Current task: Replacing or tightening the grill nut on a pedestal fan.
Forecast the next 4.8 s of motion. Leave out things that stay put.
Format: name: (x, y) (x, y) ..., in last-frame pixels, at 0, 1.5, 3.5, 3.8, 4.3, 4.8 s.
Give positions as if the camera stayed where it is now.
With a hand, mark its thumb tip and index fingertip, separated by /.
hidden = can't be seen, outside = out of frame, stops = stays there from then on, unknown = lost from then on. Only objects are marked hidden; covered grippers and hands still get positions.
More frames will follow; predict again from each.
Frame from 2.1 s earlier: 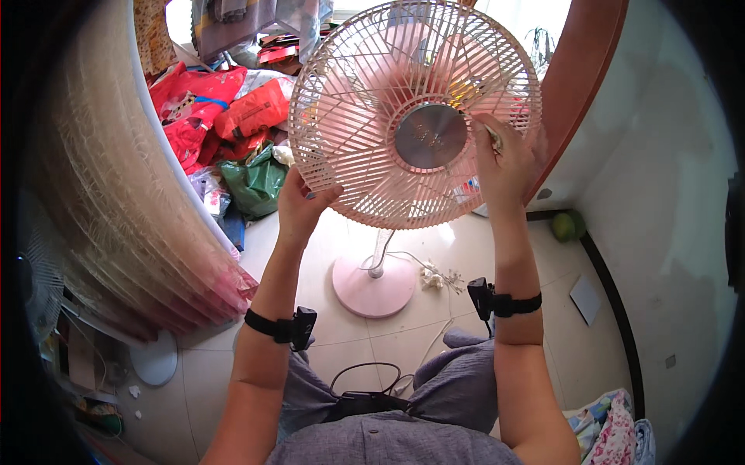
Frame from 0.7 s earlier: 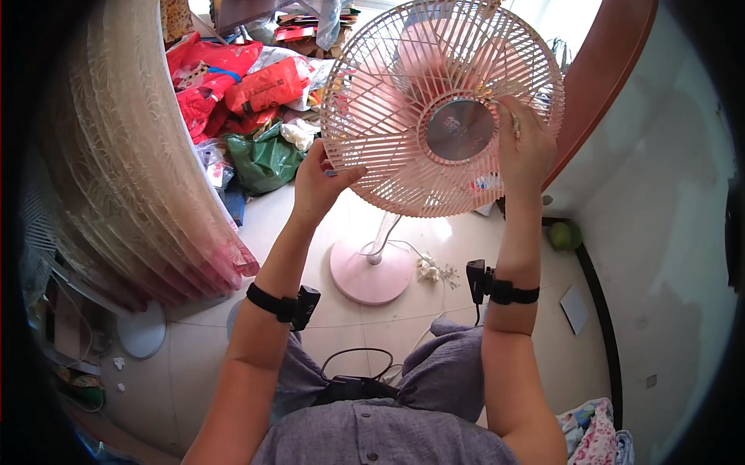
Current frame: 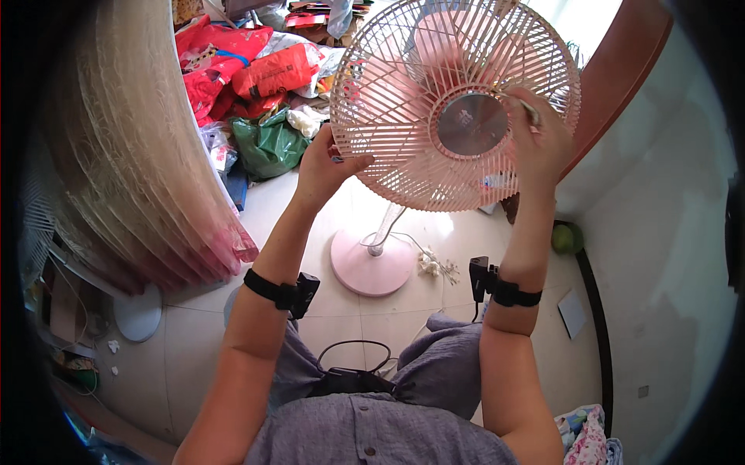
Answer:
small cotton swab: (521, 107) (488, 109) hidden hidden (444, 133) (435, 143)
right hand: (516, 100)/(517, 88) (493, 111)/(491, 93) (439, 136)/(436, 120) (441, 164)/(436, 147) (445, 152)/(445, 136) (439, 170)/(436, 154)

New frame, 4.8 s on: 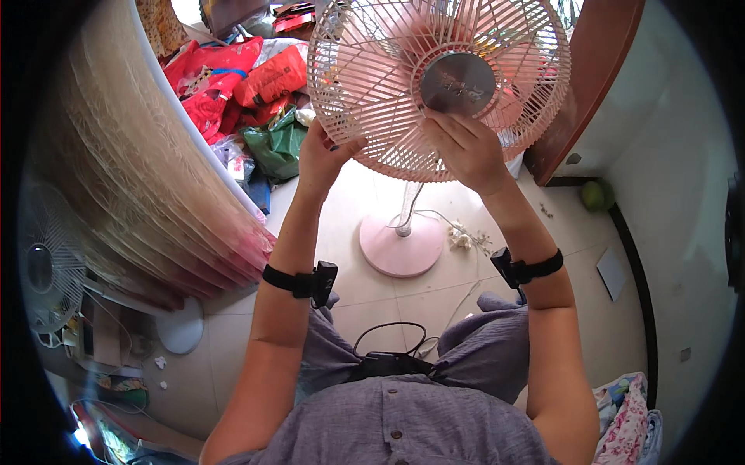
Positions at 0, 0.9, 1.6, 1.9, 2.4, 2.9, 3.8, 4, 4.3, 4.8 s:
small cotton swab: (424, 113) (420, 116) (498, 107) (483, 113) (461, 127) (461, 129) (452, 127) (473, 131) (447, 129) (437, 138)
right hand: (435, 139)/(426, 123) (431, 144)/(424, 129) (501, 123)/(500, 105) (482, 137)/(478, 117) (465, 145)/(461, 129) (470, 142)/(464, 128) (461, 134)/(455, 124) (465, 135)/(457, 124) (458, 136)/(448, 123) (448, 150)/(439, 140)

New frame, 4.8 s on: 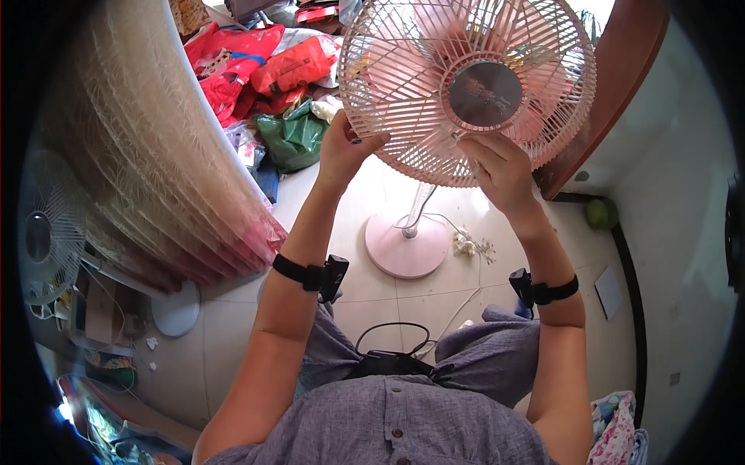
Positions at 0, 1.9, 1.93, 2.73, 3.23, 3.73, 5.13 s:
small cotton swab: (461, 142) (433, 169) (425, 173) (451, 147) (442, 149) (423, 156) (436, 147)
left hand: (387, 134)/(371, 112) (386, 158)/(388, 130) (387, 159)/(388, 130) stops
right hand: (470, 155)/(463, 144) (444, 170)/(431, 158) (437, 177)/(424, 166) (453, 146)/(442, 133) (447, 150)/(431, 138) (431, 155)/(417, 141) (434, 146)/(423, 131)

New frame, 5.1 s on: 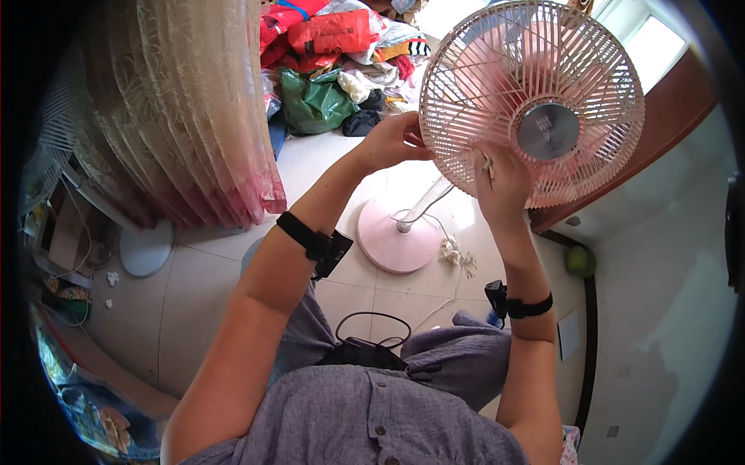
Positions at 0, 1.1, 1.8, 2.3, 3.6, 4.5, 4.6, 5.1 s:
pink pedestal fan: (523, 130) (518, 132) (516, 132) (516, 133) (502, 119) (496, 113) stops
small cotton swab: (484, 160) (491, 179) (455, 183) (510, 176) (537, 196) (585, 197) (593, 198) (600, 197)
left hand: (430, 156)/(437, 126) (430, 156)/(436, 129) (429, 156)/(437, 128) (428, 153)/(435, 126) (415, 152)/(420, 126) stops
right hand: (482, 159)/(478, 142) (489, 177)/(485, 162) (460, 192)/(458, 177) (507, 174)/(507, 161) (536, 196)/(538, 188) (580, 191)/(580, 187) (588, 193)/(585, 188) (590, 190)/(591, 185)

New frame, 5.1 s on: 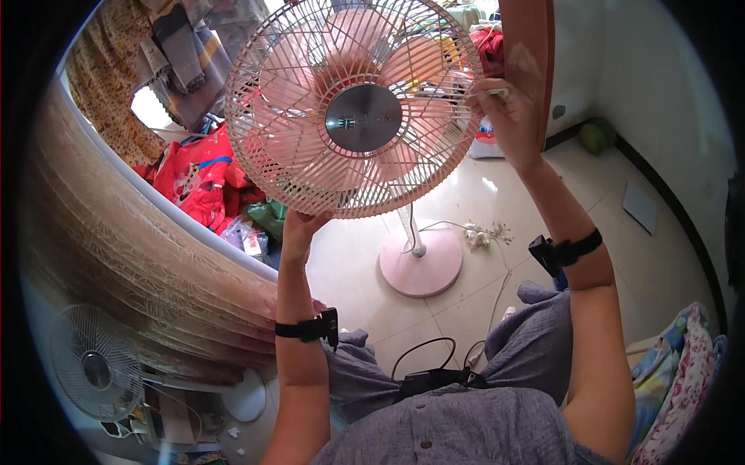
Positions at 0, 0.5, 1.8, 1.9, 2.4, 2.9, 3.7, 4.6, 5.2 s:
small cotton swab: (489, 93) (478, 95) (471, 65) (460, 61) (435, 61) (457, 33) (456, 16) (430, 19) (415, 29)
left hand: (331, 211)/(323, 190) (333, 211)/(323, 188) (335, 213)/(325, 189) (334, 214)/(325, 189) (337, 212)/(330, 192) (341, 213)/(330, 189) (344, 206)/(332, 183) stops
right hand: (474, 99)/(470, 94) (471, 96)/(469, 87) (465, 66)/(463, 57) (456, 62)/(454, 51) (429, 66)/(421, 55) (453, 31)/(449, 28) (448, 20)/(444, 14) (422, 20)/(421, 16) (410, 30)/(407, 25)

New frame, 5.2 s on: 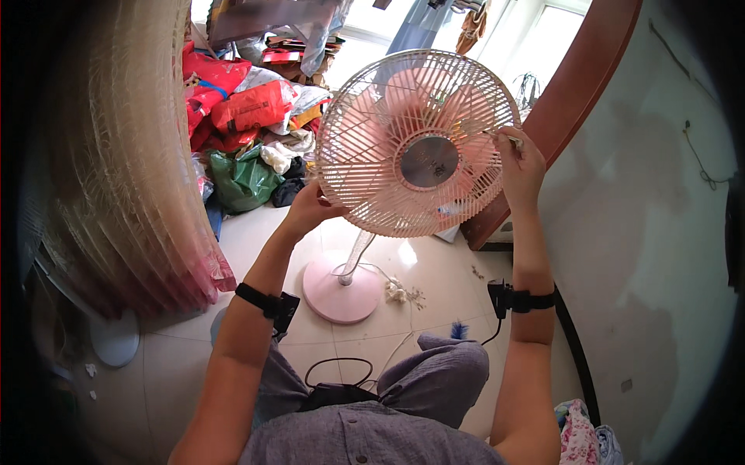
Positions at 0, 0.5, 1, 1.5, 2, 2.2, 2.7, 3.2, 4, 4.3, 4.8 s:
pink pedestal fan: (413, 163) (412, 167) (409, 173) (409, 173) (413, 167) (400, 166) (386, 163) (386, 161) (390, 154) (383, 146) (381, 152)
small cotton swab: (503, 136) (493, 110) (487, 181) (455, 274) hidden hidden hidden hidden hidden hidden hidden
left hand: (346, 209)/(342, 186) (349, 205)/(344, 187) (291, 165)/(296, 168) (319, 199)/(317, 192) (321, 204)/(319, 197) (316, 208)/(314, 200) (327, 227)/(322, 225) (337, 229)/(334, 225) (318, 228)/(317, 219) (323, 231)/(321, 225) (338, 228)/(324, 200)
right hand: (500, 135)/(499, 129) (489, 112)/(483, 106) (489, 179)/(484, 173) (454, 265)/(457, 270) (389, 237)/(392, 233) (385, 222)/(388, 218) (389, 210)/(392, 210) (379, 204)/(383, 208) (378, 216)/(376, 205) (366, 213)/(366, 212) (366, 215)/(371, 217)

